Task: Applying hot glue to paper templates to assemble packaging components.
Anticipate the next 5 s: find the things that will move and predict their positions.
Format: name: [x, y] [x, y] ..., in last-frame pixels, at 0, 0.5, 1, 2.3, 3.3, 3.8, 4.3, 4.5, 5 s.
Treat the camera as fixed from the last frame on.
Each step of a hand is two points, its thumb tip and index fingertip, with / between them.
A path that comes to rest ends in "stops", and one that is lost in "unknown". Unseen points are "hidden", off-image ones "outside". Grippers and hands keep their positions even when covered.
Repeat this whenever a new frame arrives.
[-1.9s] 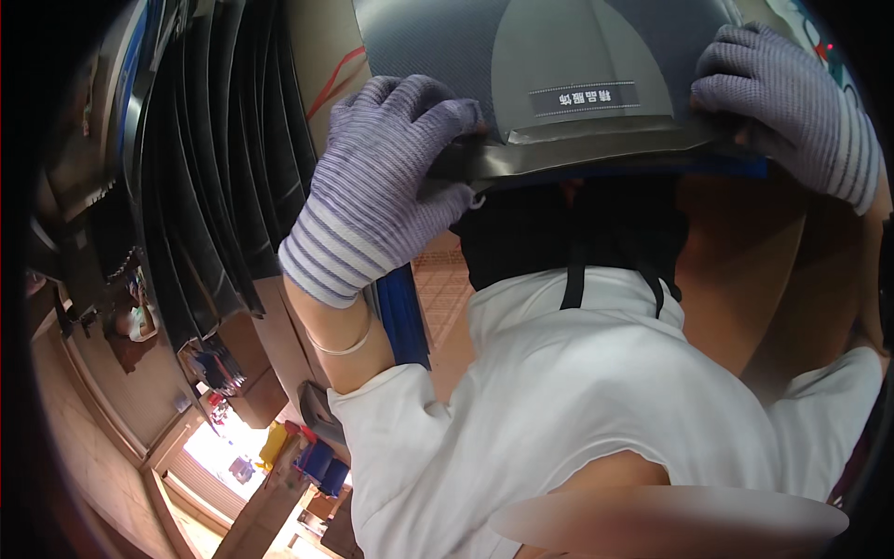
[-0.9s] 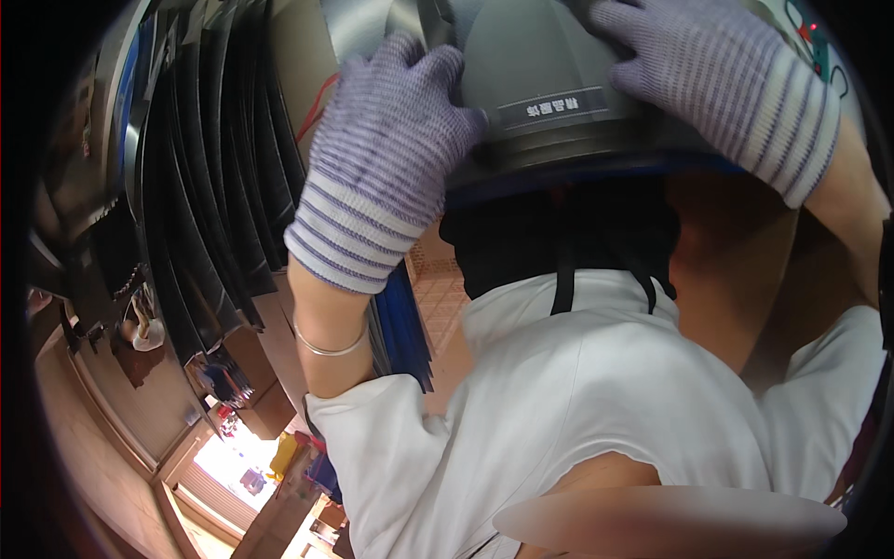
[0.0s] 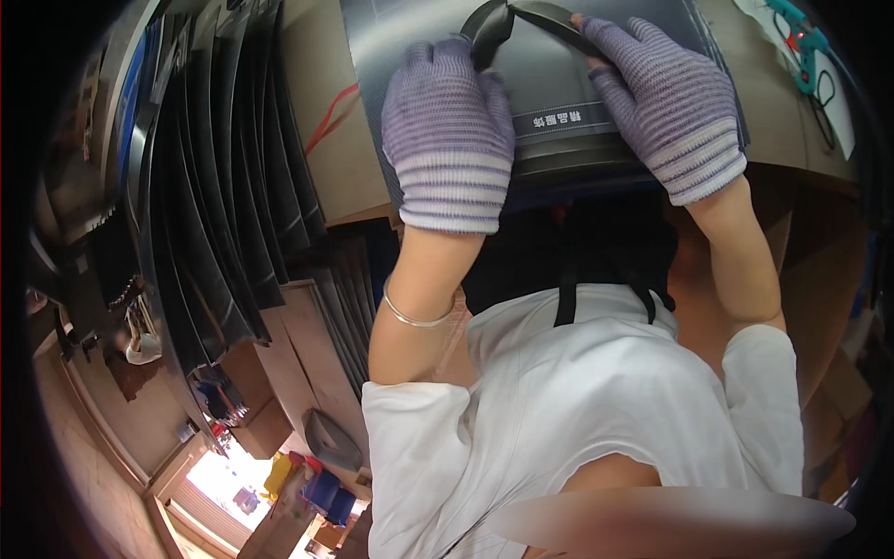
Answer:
dark grey paper collar strip: [566, 158] [565, 152] [556, 148] [582, 187] [593, 189] [588, 199] [586, 191] [570, 203] [551, 201]
teal hot glue gun: [803, 36] [803, 36] [803, 36] [803, 36] [803, 36] [803, 35] [727, 79] [614, 153] [609, 156]
left hand: [483, 67]/[463, 40] [485, 38]/[468, 18] outside/[469, 4] [500, 113]/[501, 50] [482, 105]/[469, 54] [464, 90]/[448, 48] [436, 79]/[399, 49] [397, 82]/[371, 56] [381, 99]/[367, 68]
right hand: [612, 72]/[601, 28] [612, 41]/[607, 8] outside [615, 59]/[597, 26] [657, 46]/[672, 23] [804, 60]/[813, 53] unknown

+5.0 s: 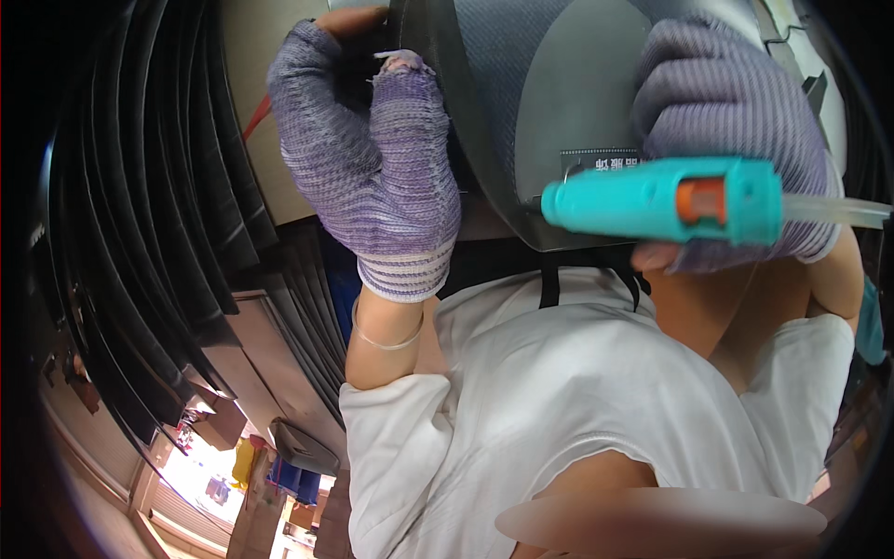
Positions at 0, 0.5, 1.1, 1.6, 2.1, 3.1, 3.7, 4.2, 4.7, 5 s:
dark grey paper collar strip: [594, 239] [601, 235] [595, 231] [598, 226] [610, 219] [617, 223] [621, 223] stops
teal hot glue gun: [668, 200] [666, 201] [656, 182] [656, 141] [688, 113] [684, 99] [704, 79] [753, 33] [747, 22] [745, 27]
left hand: [371, 75]/[351, 27] [454, 47]/outside [473, 59]/[411, 15] [473, 65]/[421, 23] [481, 65]/[432, 19] [481, 69]/[434, 24] [481, 69]/[438, 22] [458, 62]/[425, 17] [477, 78]/[435, 25] [474, 85]/[407, 33]
right hand: [626, 199]/[628, 132] [648, 248]/[662, 149] [639, 229]/[653, 146] [648, 179]/[669, 98] [653, 160]/[681, 82] [649, 160]/[684, 88] [638, 118]/[678, 66] [698, 68]/[749, 52] [708, 55]/[752, 63] [704, 73]/[727, 20]

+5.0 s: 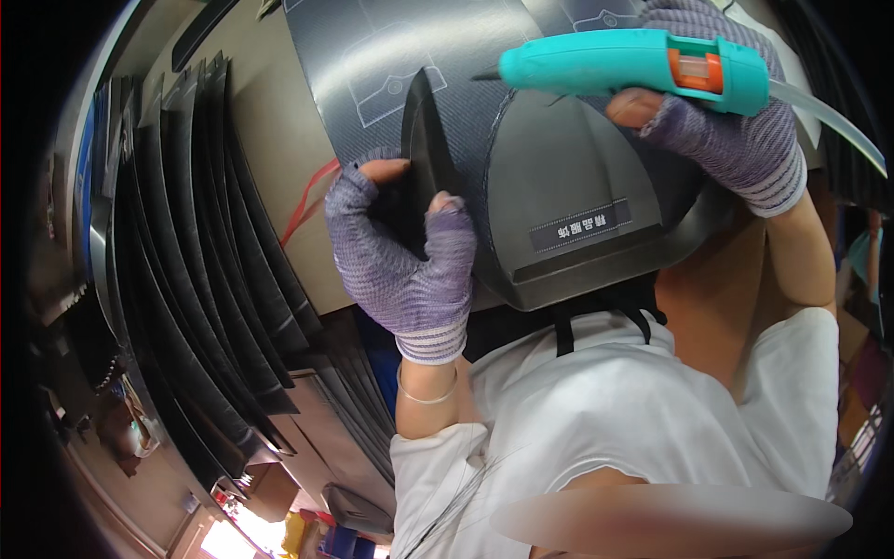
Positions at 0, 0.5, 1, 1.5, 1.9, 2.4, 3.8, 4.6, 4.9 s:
teal hot glue gun: [636, 66] [604, 86] [720, 60] [700, 87] [641, 88] [649, 86] [674, 101] [742, 191] [740, 158]
left hand: [449, 191]/[391, 162] [425, 196]/[381, 168] [489, 184]/[453, 139] [499, 179]/[485, 137] [491, 189]/[477, 153] [494, 188]/[488, 138] [492, 182]/[482, 144] [493, 180]/[483, 141] [488, 181]/[476, 145]
right hand: [623, 122]/[634, 56] [568, 173]/[560, 123] [684, 101]/[690, 69] [691, 133]/[679, 100] [622, 129]/[636, 81] [628, 141]/[678, 93] [644, 130]/[690, 88] [721, 207]/[714, 150] [746, 187]/[743, 139]

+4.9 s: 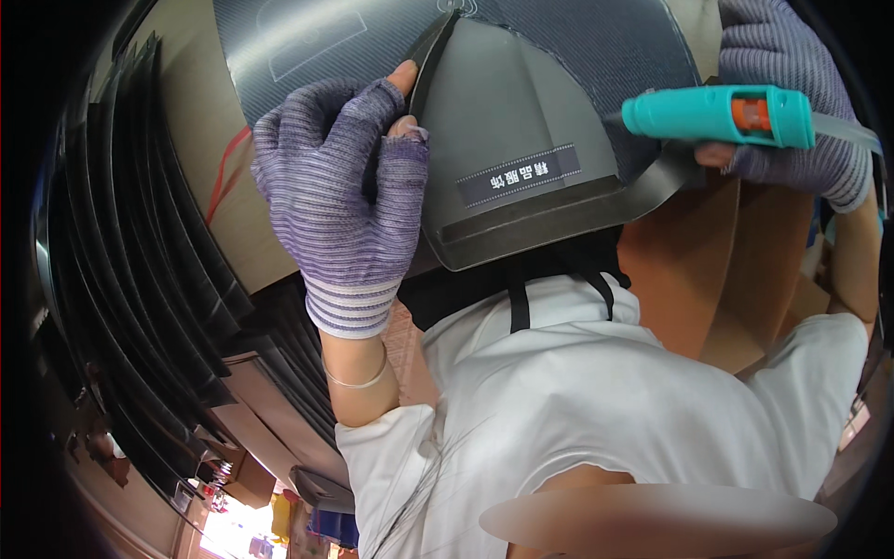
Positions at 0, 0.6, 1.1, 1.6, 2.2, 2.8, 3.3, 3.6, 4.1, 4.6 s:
dark grey paper collar strip: [531, 231] [529, 232] [528, 233] [535, 233] [542, 227] [526, 227] [525, 234] [539, 228] [540, 227] [552, 243]
teal hot glue gun: [719, 115] [726, 130] [717, 151] outside [773, 59] outside [778, 38] stops
left hand: [413, 128]/[397, 88] [407, 130]/[395, 89] [390, 128]/[387, 83] [414, 140]/[405, 92] [421, 132]/[405, 80] [391, 131]/[380, 88] [388, 140]/[377, 91] [396, 141]/[388, 84] [411, 136]/[397, 88] [440, 145]/[428, 102]
right hand: [725, 147]/[723, 97] [728, 178]/[719, 106] [713, 182]/[722, 120] [589, 41]/outside [758, 125]/[748, 49] [710, 0]/[722, 7] [703, 194]/[704, 152] [643, 129]/[627, 71] [611, 112]/[578, 49] [545, 52]/[525, 16]

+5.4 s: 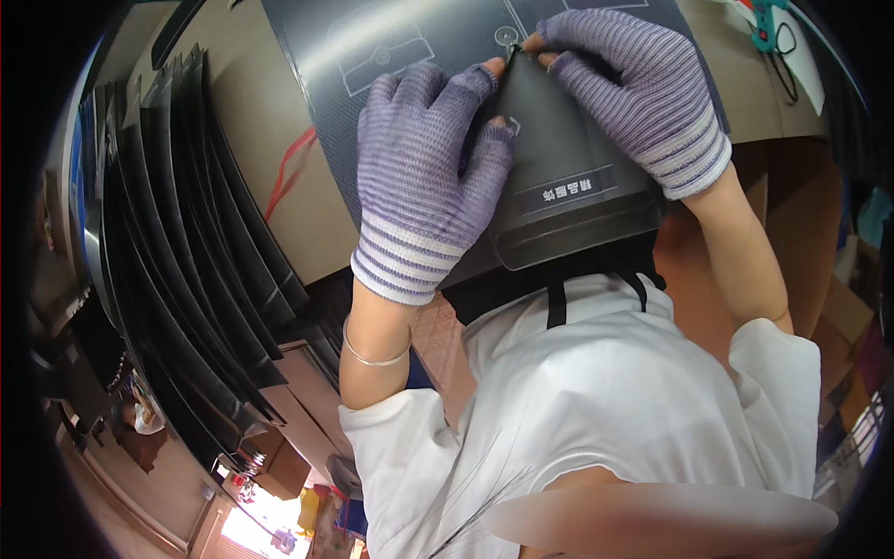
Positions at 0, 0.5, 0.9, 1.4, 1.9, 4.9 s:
dark blue printed shirt-pattern sheet: [504, 34] [504, 34] [504, 34] [509, 16] [533, 15] [136, 358]
dark grey paper collar strip: [581, 238] [577, 238] [577, 239] [573, 203] [641, 205] hidden
left hand: [491, 123]/[490, 74] [494, 120]/[493, 70] [492, 119]/[493, 72] [422, 149]/[400, 104] [453, 167]/[437, 119] [186, 444]/[187, 433]
right hand: [550, 53]/[551, 40] [560, 49]/[548, 39] [564, 47]/[557, 35] [691, 26]/[692, 17] [738, 41]/[731, 15] [709, 26]/outside

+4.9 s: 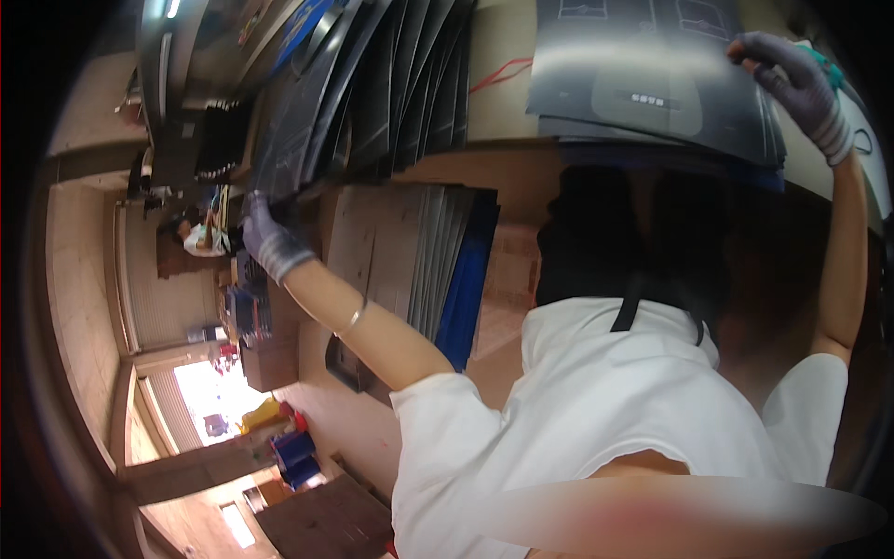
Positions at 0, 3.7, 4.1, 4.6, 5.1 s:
teal hot glue gun: hidden [854, 182] [841, 165] [767, 146] [764, 154]
tan-backed paper collar strip: hidden outside outside [689, 83] [681, 85]
left hand: [265, 188]/[269, 192] [697, 9]/outside outside [615, 122]/[617, 92] [625, 121]/[623, 94]
right hand: [756, 74]/[739, 51] [839, 169]/[840, 164] [825, 158]/[827, 151] [747, 149]/[764, 135] [729, 161]/[759, 151]

